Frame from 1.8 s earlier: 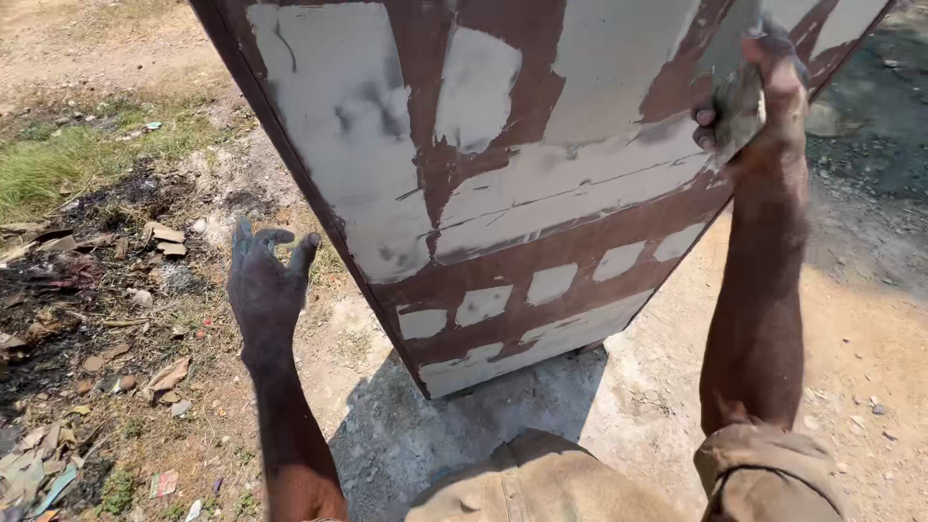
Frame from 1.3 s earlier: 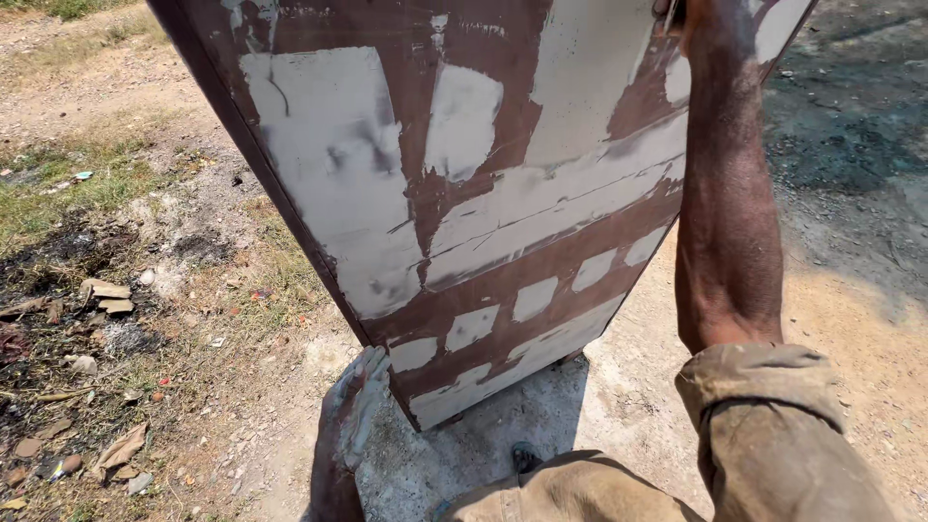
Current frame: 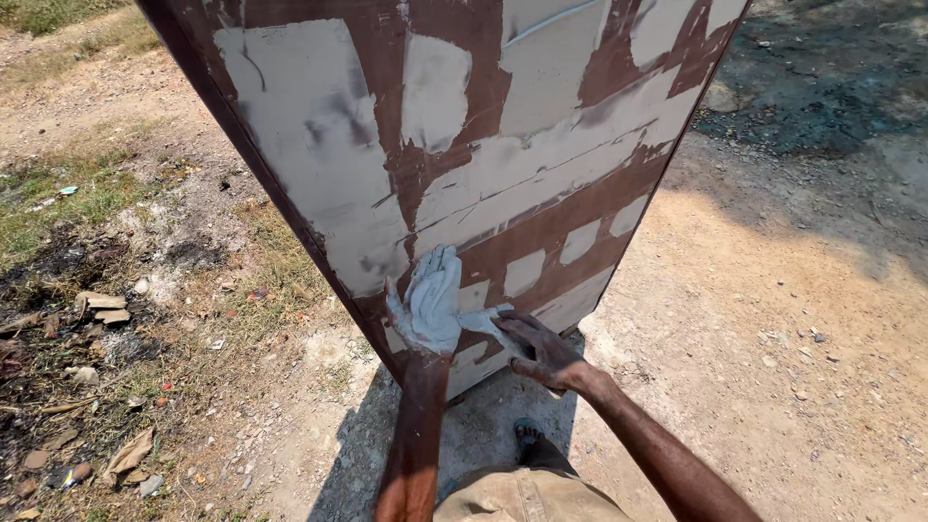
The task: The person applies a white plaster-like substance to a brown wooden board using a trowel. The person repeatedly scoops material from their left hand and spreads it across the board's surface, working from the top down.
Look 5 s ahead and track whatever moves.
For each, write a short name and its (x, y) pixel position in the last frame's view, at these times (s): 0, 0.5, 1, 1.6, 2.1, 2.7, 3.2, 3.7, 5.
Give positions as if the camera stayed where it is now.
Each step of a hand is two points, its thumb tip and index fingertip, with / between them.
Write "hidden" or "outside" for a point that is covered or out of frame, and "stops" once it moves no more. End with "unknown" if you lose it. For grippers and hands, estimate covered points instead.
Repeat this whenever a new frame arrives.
wide T-shaped putty trowel: (497, 325) outside outside (572, 213) (483, 306) (577, 273) outside hidden (545, 338)
left hand: (387, 274)/(432, 248) (402, 220)/(433, 209) (399, 221)/(433, 211) (405, 239)/(434, 223) (416, 264)/(449, 239) (428, 250)/(483, 224) (385, 300)/(432, 274) (362, 372)/(409, 345) (459, 261)/(515, 247)
right hand: (509, 371)/(495, 319) (590, 4)/outside (580, 25)/outside (577, 231)/(562, 205) (496, 341)/(491, 287) (597, 280)/(561, 263) (588, 3)/outside (570, 22)/outside (583, 339)/(554, 350)

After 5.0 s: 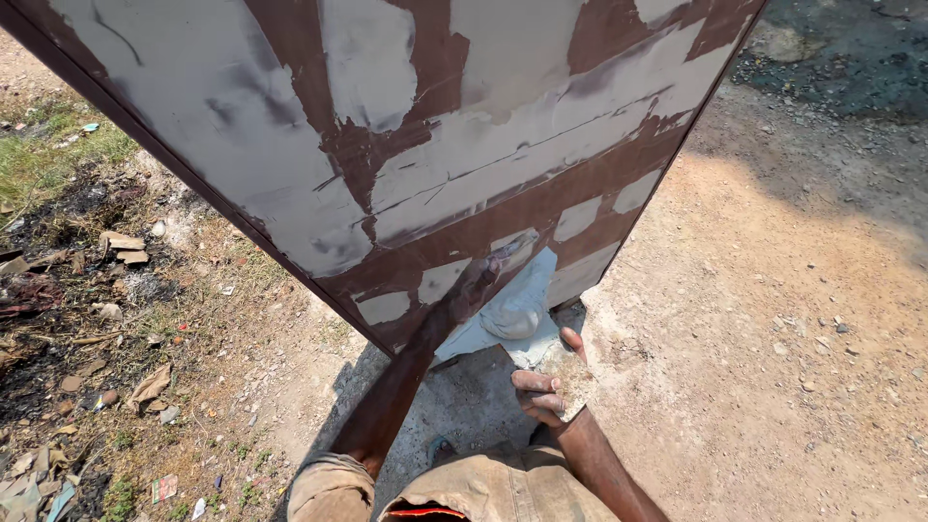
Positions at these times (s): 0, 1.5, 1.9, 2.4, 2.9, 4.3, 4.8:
wide T-shaped putty trowel: (525, 331) (623, 237) (604, 273) (683, 96) hidden (615, 237) (667, 13)
left hand: (446, 240)/(507, 227) (511, 222)/(565, 197) (558, 193)/(563, 215) (492, 247)/(522, 246) (475, 316)/(508, 312) (489, 205)/(531, 173) (475, 289)/(499, 271)
right hand: (566, 333)/(531, 346) (660, 247)/(612, 232) (626, 301)/(605, 262) (714, 114)/(674, 105) unknown

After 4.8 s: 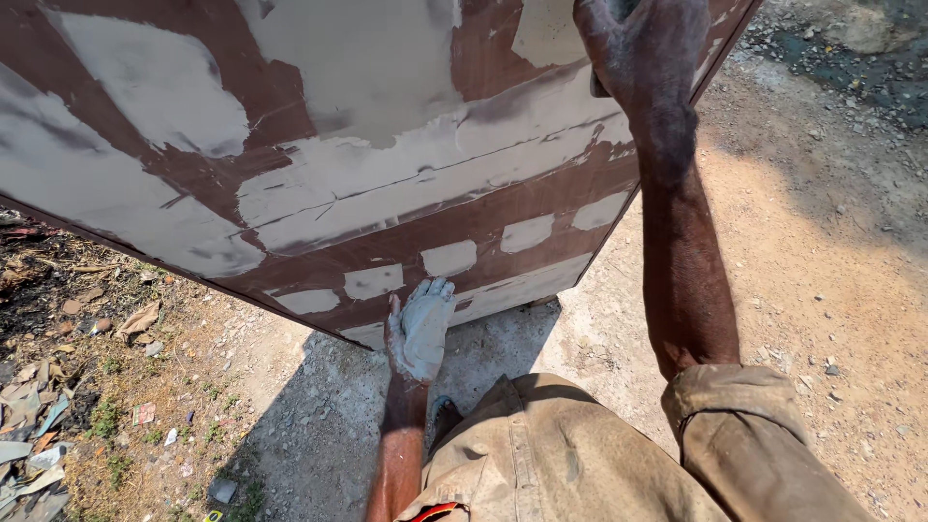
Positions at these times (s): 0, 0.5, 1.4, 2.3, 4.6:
wide T-shaped putty trowel: (618, 15) (564, 84) (493, 313) (609, 33) hidden
left hand: (393, 298)/(428, 279) (386, 303)/(420, 291) (404, 256)/(451, 229) (373, 313)/(409, 303) (377, 316)/(412, 314)
right hand: (597, 49)/outside (545, 134)/(578, 68) (506, 361)/(494, 303) outside unknown

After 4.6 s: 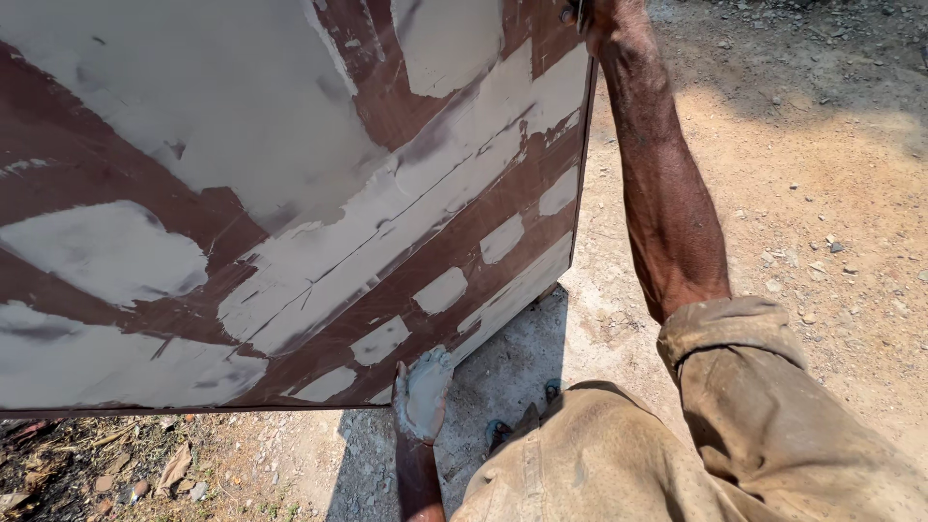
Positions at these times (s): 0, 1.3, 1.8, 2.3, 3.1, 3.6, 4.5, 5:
wide T-shaped putty trowel: hidden (536, 285) outside outside (528, 267) (505, 330) (420, 397) (264, 222)
left hand: (398, 366)/(429, 350) (383, 257)/(433, 213) (401, 344)/(433, 317) (393, 366)/(425, 341) (398, 282)/(450, 249) (351, 354)/(379, 302) (268, 391)/(324, 353) (300, 500)/(330, 459)

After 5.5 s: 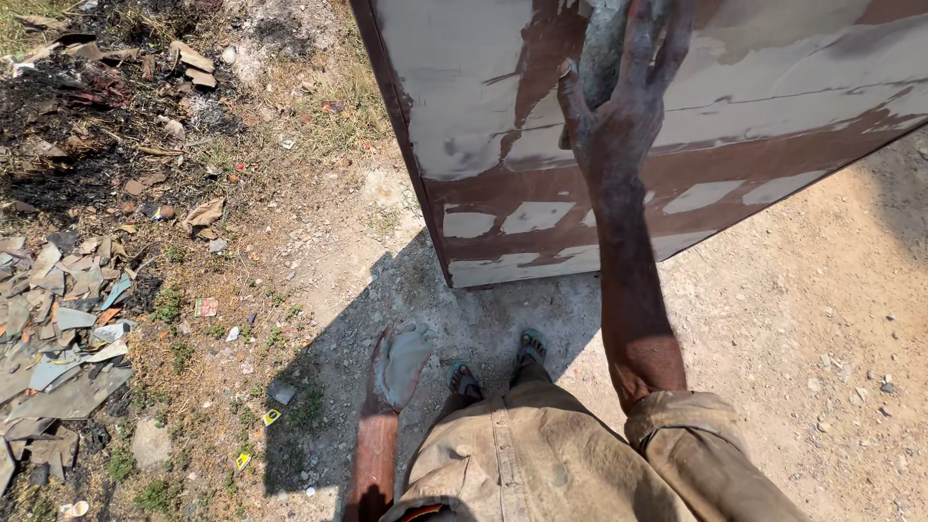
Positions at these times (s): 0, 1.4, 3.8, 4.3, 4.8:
wide T-shaped putty trowel: (602, 43) (662, 9) outside (624, 3) (659, 213)
left hand: (384, 334)/(414, 322) (404, 215)/(451, 196) outside unknown
right hand: (571, 78)/(641, 17) (613, 67)/outside outside (589, 75)/outside (691, 244)/(649, 202)

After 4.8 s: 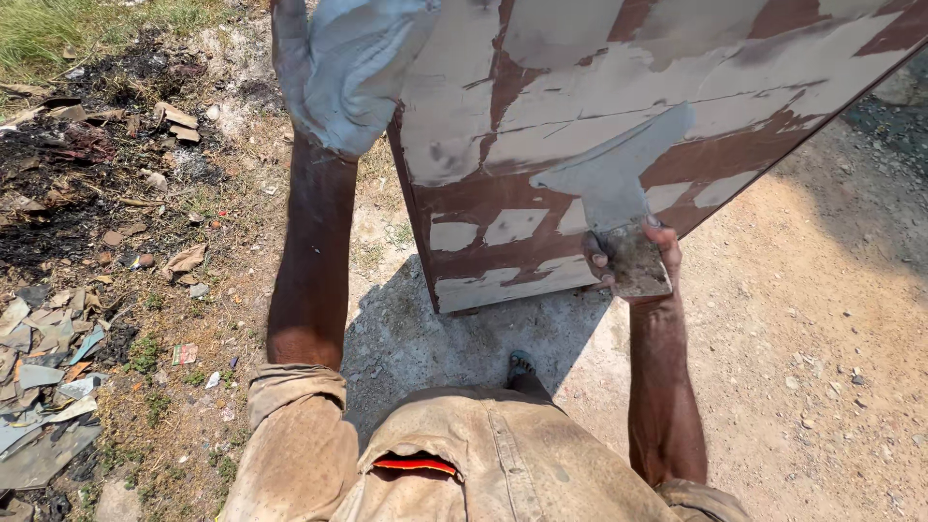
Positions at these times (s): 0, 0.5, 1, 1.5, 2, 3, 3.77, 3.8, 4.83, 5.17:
wide T-shaped putty trowel: (616, 200) (477, 288) (531, 263) (515, 319) (530, 255) (507, 294) outside outside outside (583, 142)
left hand: outside (401, 238)/(450, 203) (410, 210)/(474, 192) (391, 223)/(448, 188) (355, 242)/(403, 212) (448, 229)/(464, 212) (417, 270)/(446, 252) (418, 271)/(447, 252) (426, 257)/(452, 235) (442, 206)/(457, 171)
right hand: (646, 223)/(607, 193) (500, 332)/(499, 266) (555, 276)/(533, 262) (541, 313)/(506, 324) (571, 260)/(518, 272) (561, 317)/(516, 289) outside outside outside (588, 172)/(570, 110)

